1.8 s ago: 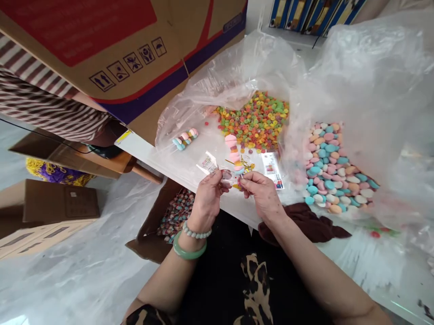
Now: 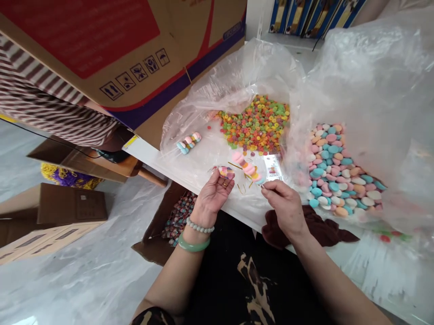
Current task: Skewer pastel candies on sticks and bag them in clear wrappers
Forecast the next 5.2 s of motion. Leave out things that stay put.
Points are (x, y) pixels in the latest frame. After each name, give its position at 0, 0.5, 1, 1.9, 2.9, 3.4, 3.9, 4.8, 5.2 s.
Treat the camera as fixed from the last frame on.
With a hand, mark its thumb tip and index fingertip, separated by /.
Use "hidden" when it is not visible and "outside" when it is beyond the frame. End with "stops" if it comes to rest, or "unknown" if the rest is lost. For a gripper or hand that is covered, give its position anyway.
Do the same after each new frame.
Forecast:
pastel candy skewer with pink top: (245, 166) (239, 175) (231, 184) (226, 179) (231, 182) (233, 179) (228, 183) stops
clear printed candy wrapper: (221, 172) (212, 167) (209, 168) (212, 168) (211, 172) (217, 169) (211, 173) (212, 174) (210, 171)
left hand: (218, 169)/(221, 170) (209, 164)/(214, 167) (217, 173)/(223, 174) (227, 176)/(228, 179) (222, 175)/(224, 177) (222, 174)/(227, 177) (217, 173)/(218, 175) (225, 177)/(229, 183) (215, 172)/(218, 175)
right hand: (261, 189)/(262, 193) (263, 195)/(256, 199) (242, 203)/(247, 207) (237, 197)/(242, 200) (250, 194)/(246, 200) (248, 193)/(247, 198) (244, 196)/(244, 200) (242, 194)/(241, 200) (239, 197)/(243, 200)

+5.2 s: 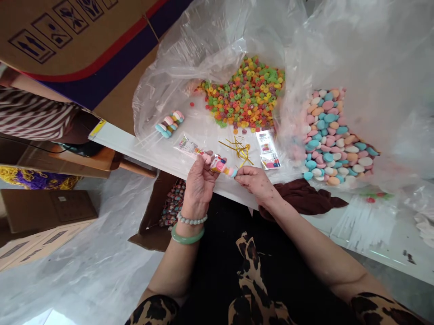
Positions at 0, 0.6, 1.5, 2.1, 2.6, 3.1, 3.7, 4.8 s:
pastel candy skewer with pink top: (220, 166) (223, 166) (215, 165) (207, 157) (210, 162) (203, 161) (202, 165) (196, 153)
clear printed candy wrapper: (199, 153) (207, 158) (210, 162) (206, 157) (208, 161) (200, 159) (200, 165) (196, 151)
left hand: (205, 154)/(209, 157) (222, 163)/(224, 163) (226, 163)/(228, 161) (228, 165)/(226, 164) (229, 169)/(230, 165) (225, 165)/(232, 162) (224, 166)/(229, 164) (197, 167)/(197, 178)
right hand: (235, 178)/(239, 181) (237, 177)/(241, 181) (232, 171)/(238, 181) (238, 177)/(239, 183) (236, 174)/(229, 177) (223, 170)/(226, 177) (223, 174)/(219, 181) (234, 146)/(231, 152)

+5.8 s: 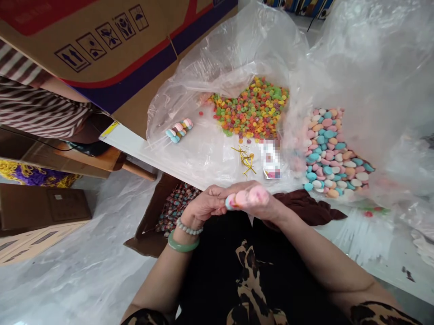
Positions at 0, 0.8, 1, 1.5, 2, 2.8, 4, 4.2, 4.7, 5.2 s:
pastel candy skewer with pink top: (244, 199) (227, 203) (234, 201) hidden hidden hidden hidden hidden hidden hidden
clear printed candy wrapper: (246, 198) (228, 198) (236, 201) hidden hidden hidden hidden hidden hidden hidden
gold twist tie: (223, 206) (229, 192) (240, 199) hidden hidden hidden hidden hidden hidden hidden
clear printed candy wrapper: hidden hidden hidden (272, 159) (276, 157) (158, 179) (207, 156) (211, 155) (211, 151) (208, 158)
left hand: (229, 200)/(222, 208) (224, 189)/(236, 204) (244, 211)/(240, 207) (179, 221)/(179, 212) (250, 180)/(251, 181) (166, 171)/(169, 175) (208, 150)/(213, 156) (204, 144)/(208, 148) (199, 138)/(200, 146) (215, 150)/(213, 157)
right hand: (227, 205)/(225, 202) (230, 194)/(232, 201) (241, 195)/(243, 203) (273, 168)/(274, 166) (292, 159)/(285, 164) (170, 149)/(171, 152) (219, 162)/(221, 163) (224, 160)/(230, 167) (220, 157)/(225, 160) (216, 162)/(224, 169)

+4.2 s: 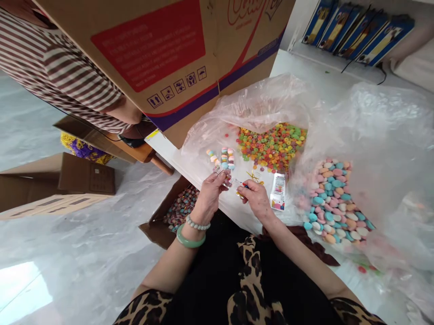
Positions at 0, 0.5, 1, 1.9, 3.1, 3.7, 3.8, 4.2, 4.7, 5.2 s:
clear printed candy wrapper: (229, 181) (230, 177) (225, 179) (208, 176) (225, 173) (223, 171) (222, 170) (224, 172) (220, 171) (208, 180)
pastel candy skewer with pale top: (231, 159) (231, 159) (231, 159) (230, 158) (246, 162) (254, 167) (248, 176) (246, 177) (243, 181) (223, 146)
left hand: (226, 172)/(228, 174) (223, 165)/(222, 171) (232, 176)/(230, 179) (207, 171)/(210, 173) (239, 178)/(237, 182) (222, 170)/(224, 173) (219, 169)/(221, 172) (220, 170)/(224, 171) (220, 174)/(221, 174) (209, 180)/(208, 175)
right hand: (239, 187)/(242, 194) (236, 184)/(239, 187) (231, 185)/(236, 191) (236, 173)/(235, 172) (240, 178)/(247, 187) (258, 184)/(258, 192) (258, 190)/(257, 196) (257, 191)/(254, 195) (258, 193)/(253, 195) (229, 157)/(228, 157)

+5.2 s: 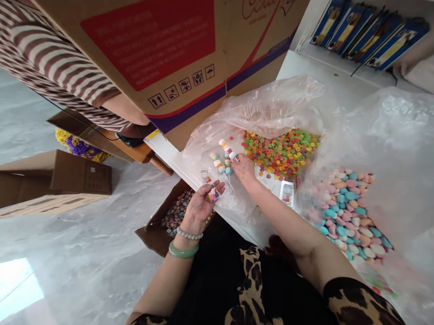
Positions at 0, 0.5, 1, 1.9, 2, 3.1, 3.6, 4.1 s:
clear printed candy wrapper: (212, 188) (218, 190) (224, 191) (236, 194) (236, 196) (232, 185) (232, 185) (228, 182)
pastel candy skewer with pale top: (229, 151) (235, 164) (253, 182) (248, 195) (246, 197) (242, 177) (244, 173) (256, 176)
left hand: (213, 187)/(212, 182) (229, 182)/(225, 185) (234, 178)/(234, 177) (244, 193)/(246, 190) (243, 192)/(245, 191) (245, 186)/(242, 189) (246, 186)/(242, 188) (232, 177)/(235, 182)
right hand: (234, 162)/(233, 163) (239, 178)/(247, 186) (264, 198)/(259, 198) (261, 204)/(258, 208) (257, 204)/(256, 210) (251, 194)/(251, 195) (251, 188)/(252, 191) (264, 193)/(265, 197)

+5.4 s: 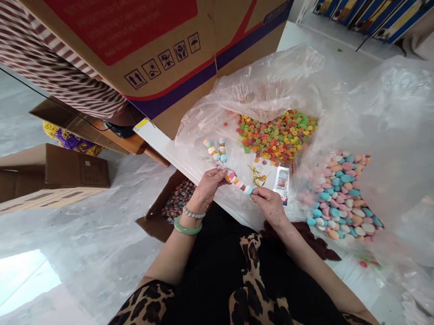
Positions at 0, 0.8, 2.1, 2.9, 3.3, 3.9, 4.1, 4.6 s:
clear printed candy wrapper: (224, 172) (220, 164) (213, 165) (216, 166) (219, 164) (221, 169) (221, 168) (226, 170)
pastel candy skewer with pale top: (239, 183) (234, 180) (229, 178) (232, 175) stops
left hand: (229, 171)/(230, 175) (223, 164)/(226, 164) (224, 165)/(224, 160) (225, 165)/(233, 167) (232, 169)/(238, 173) (227, 164)/(226, 174) (227, 165)/(227, 173) (234, 170)/(235, 174)
right hand: (252, 197)/(253, 200) (249, 191)/(247, 195) (241, 188)/(242, 192) (248, 188)/(243, 193) (242, 185)/(241, 189) (250, 187)/(246, 192) (248, 188)/(245, 192) (243, 183)/(254, 195)

